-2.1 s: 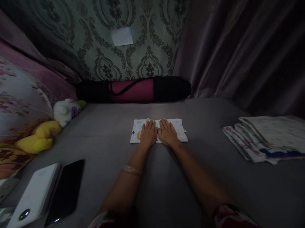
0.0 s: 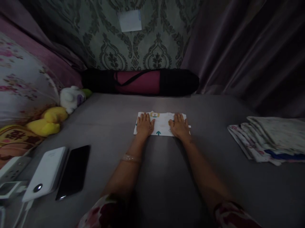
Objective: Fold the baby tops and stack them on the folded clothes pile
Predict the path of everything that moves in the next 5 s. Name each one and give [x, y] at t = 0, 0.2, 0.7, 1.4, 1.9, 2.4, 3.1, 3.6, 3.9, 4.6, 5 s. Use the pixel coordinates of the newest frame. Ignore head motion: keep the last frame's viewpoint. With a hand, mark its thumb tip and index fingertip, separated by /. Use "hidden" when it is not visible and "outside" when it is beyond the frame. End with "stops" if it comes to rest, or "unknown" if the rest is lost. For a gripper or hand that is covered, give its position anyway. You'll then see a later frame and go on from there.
white printed baby top: [162, 124] [162, 124] [162, 124] [162, 124] [162, 124] [162, 124] [163, 122] [172, 100] [169, 125] [167, 128] [167, 128]
left hand: [154, 120]/[148, 114] [157, 120]/[152, 113] [159, 121]/[160, 115] [154, 116]/[150, 112] [150, 118]/[147, 114] [146, 118]/[149, 113] [145, 115]/[145, 113] [144, 103]/[148, 100] [145, 125]/[150, 127] [164, 125]/[165, 118] [164, 125]/[163, 119]
right hand: [171, 120]/[176, 114] [168, 120]/[172, 113] [162, 122]/[161, 115] [169, 117]/[172, 112] [175, 119]/[176, 114] [179, 116]/[177, 113] [184, 115]/[181, 114] [199, 104]/[195, 101] [192, 129]/[188, 128] [167, 129]/[166, 118] [166, 127]/[166, 120]

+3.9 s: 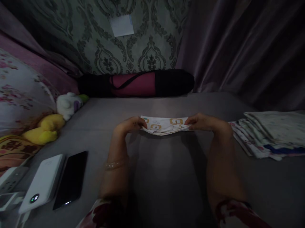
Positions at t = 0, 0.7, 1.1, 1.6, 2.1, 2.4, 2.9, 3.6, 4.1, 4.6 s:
left hand: [141, 127]/[147, 129] [161, 126]/[162, 119] [162, 126]/[161, 120] [161, 126]/[160, 120] [161, 127]/[158, 121] [158, 125]/[154, 118] [156, 125]/[151, 119] [150, 124]/[145, 119] [148, 121]/[144, 117] [164, 129]/[160, 122]
right hand: [189, 128]/[185, 127] [165, 130]/[163, 118] [163, 128]/[163, 120] [163, 128]/[163, 121] [163, 129]/[163, 121] [167, 128]/[168, 120] [171, 127]/[172, 120] [178, 123]/[180, 118] [181, 121]/[182, 117] [166, 129]/[166, 121]

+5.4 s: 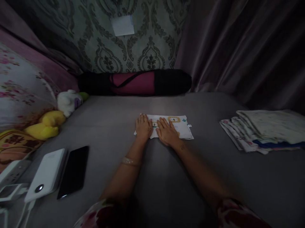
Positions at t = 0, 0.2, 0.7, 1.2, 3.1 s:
white printed baby top: [163, 126] [163, 126] [163, 126] [163, 126] [301, 114]
left hand: [150, 120]/[145, 115] [148, 119]/[142, 115] [157, 122]/[151, 117] [153, 121]/[147, 116] [267, 106]/[257, 106]
right hand: [157, 128]/[158, 120] [158, 125]/[161, 117] [167, 123]/[170, 117] [175, 120]/[179, 116] outside

